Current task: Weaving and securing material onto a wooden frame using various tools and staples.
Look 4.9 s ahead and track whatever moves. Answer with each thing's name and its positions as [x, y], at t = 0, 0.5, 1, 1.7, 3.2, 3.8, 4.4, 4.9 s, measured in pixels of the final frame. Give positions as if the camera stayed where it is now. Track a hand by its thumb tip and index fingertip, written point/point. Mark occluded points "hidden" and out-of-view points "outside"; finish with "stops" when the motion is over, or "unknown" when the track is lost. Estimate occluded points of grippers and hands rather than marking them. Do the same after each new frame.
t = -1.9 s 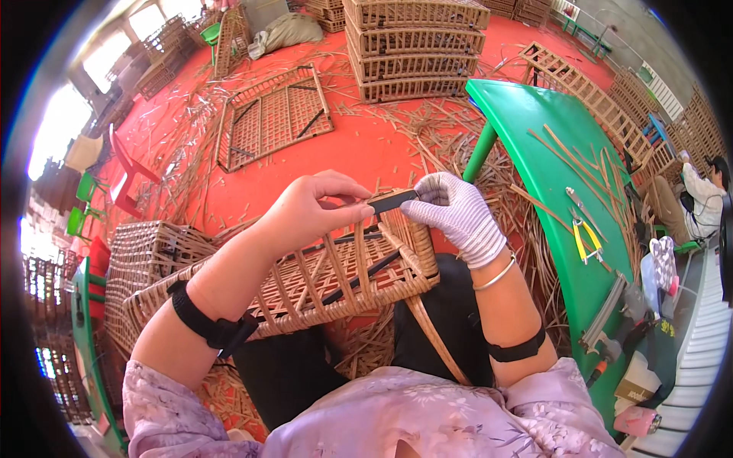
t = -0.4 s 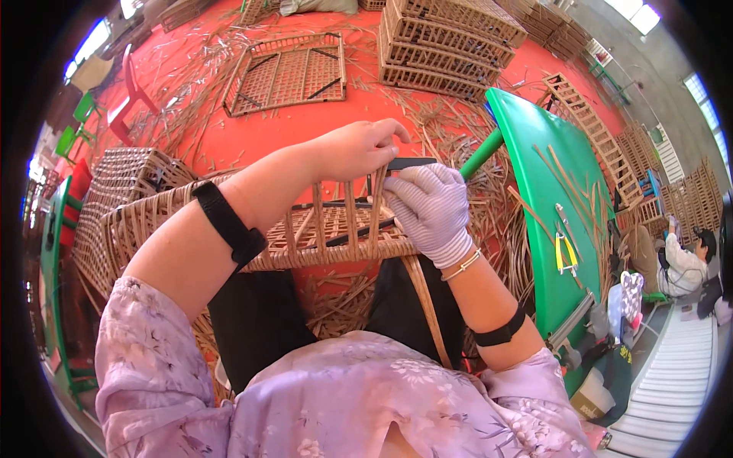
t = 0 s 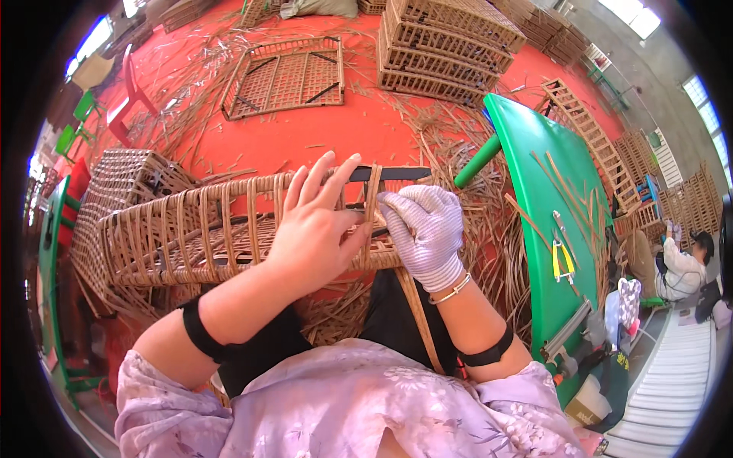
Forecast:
woven rattan basket frame: [263, 232] [257, 230] [257, 231] [255, 231] [284, 234] [284, 233] [287, 231] [281, 235]
short rattan wrapping strip: [373, 200] [368, 210] [370, 216] [388, 156] [375, 194] [388, 190] [380, 170] [413, 137]
left hand: [363, 229]/[350, 225] [362, 197]/[351, 208] [367, 211]/[350, 214] [366, 198]/[355, 175] [386, 178]/[384, 171] [385, 178]/[387, 173] [386, 181]/[394, 123] [383, 184]/[394, 117]
right hand: [383, 212]/[386, 198] [382, 247]/[379, 235] [386, 255]/[385, 239] [401, 125]/[404, 123] [403, 203]/[410, 187] [392, 201]/[400, 197] [392, 167]/[412, 164] [387, 179]/[390, 171]

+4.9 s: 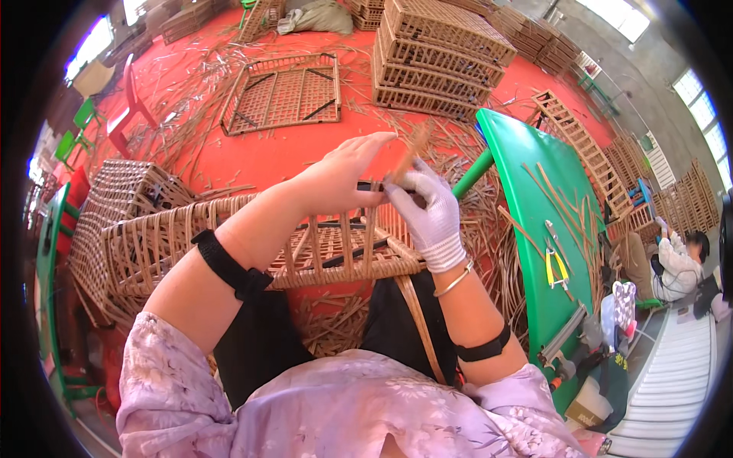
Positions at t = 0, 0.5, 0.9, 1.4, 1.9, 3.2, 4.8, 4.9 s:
woven rattan basket frame: [286, 246] [264, 238] [260, 238] [260, 236] [267, 235] [307, 249] [259, 235] [258, 236]
short rattan wrapping strip: [409, 155] [400, 216] [391, 236] [398, 151] [380, 151] [379, 196] [404, 196] [403, 197]
left hand: [382, 199]/[391, 136] [369, 221]/[351, 226] [367, 208]/[356, 216] [375, 209]/[372, 173] [383, 200]/[379, 178] [383, 181]/[387, 181] [382, 187]/[378, 180] [383, 184]/[378, 180]
right hand: [386, 195]/[388, 187] [390, 222]/[390, 216] [390, 241]/[389, 237] [398, 150]/[404, 150] [377, 163]/[385, 161] [385, 206]/[391, 204] [395, 204]/[389, 199] [397, 205]/[391, 200]

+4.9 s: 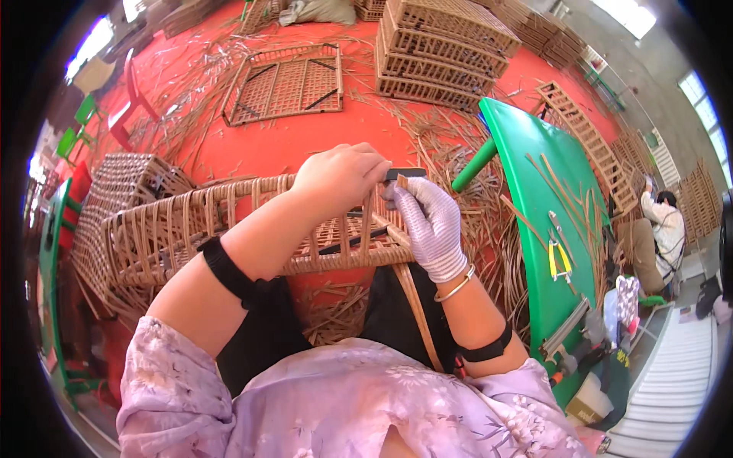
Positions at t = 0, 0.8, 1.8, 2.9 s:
woven rattan basket frame: [254, 223] [260, 220] [300, 233] [288, 230]
short rattan wrapping strip: [401, 183] [392, 167] [386, 208] [411, 180]
left hand: [381, 171]/[376, 167] [378, 174]/[374, 152] [390, 178]/[394, 147] [376, 185]/[384, 160]
right hand: [394, 191]/[388, 186] [391, 139]/[392, 141] [401, 202]/[418, 167] [397, 188]/[400, 185]

